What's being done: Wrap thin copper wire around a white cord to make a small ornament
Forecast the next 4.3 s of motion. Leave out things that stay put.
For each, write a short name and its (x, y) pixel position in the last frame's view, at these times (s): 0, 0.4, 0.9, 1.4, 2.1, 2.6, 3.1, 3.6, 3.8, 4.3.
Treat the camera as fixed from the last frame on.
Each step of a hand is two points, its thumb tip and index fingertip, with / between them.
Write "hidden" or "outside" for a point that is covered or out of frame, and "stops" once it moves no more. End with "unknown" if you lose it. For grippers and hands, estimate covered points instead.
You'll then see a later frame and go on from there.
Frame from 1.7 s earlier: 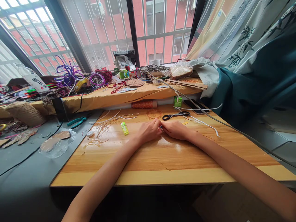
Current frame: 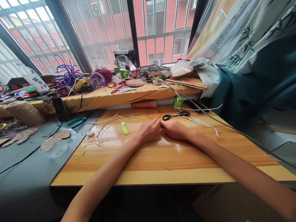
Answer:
small cord and copper wire ornament with teal bead: (161, 127) (161, 128) (161, 125) (160, 123) stops
left hand: (159, 127)/(158, 126) (160, 128)/(159, 127) (159, 125)/(158, 124) (158, 124)/(157, 123) (155, 121)/(156, 120) (155, 123)/(158, 119) (156, 124)/(159, 121) stops

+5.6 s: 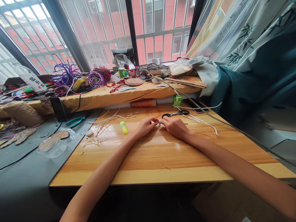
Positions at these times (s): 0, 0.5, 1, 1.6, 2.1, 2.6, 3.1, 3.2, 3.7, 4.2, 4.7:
left hand: (156, 124)/(159, 122) (156, 123)/(158, 121) (157, 122)/(156, 123) (156, 122)/(157, 124) (156, 122)/(156, 125) (154, 123)/(154, 125) (157, 122)/(157, 122) (156, 122)/(157, 122) (154, 123)/(156, 125) stops

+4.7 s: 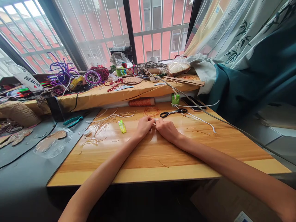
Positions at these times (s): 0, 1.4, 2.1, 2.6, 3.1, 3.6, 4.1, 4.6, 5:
left hand: (153, 121)/(153, 124) (154, 121)/(154, 122) (155, 119)/(156, 120) (154, 119)/(156, 120) (153, 118)/(154, 118) (153, 120)/(156, 120) (153, 122)/(155, 124) stops
right hand: (160, 123)/(159, 124) (162, 124)/(160, 125) (161, 122)/(160, 122) (158, 122)/(159, 122) (158, 121)/(158, 118) (160, 121)/(159, 122) stops

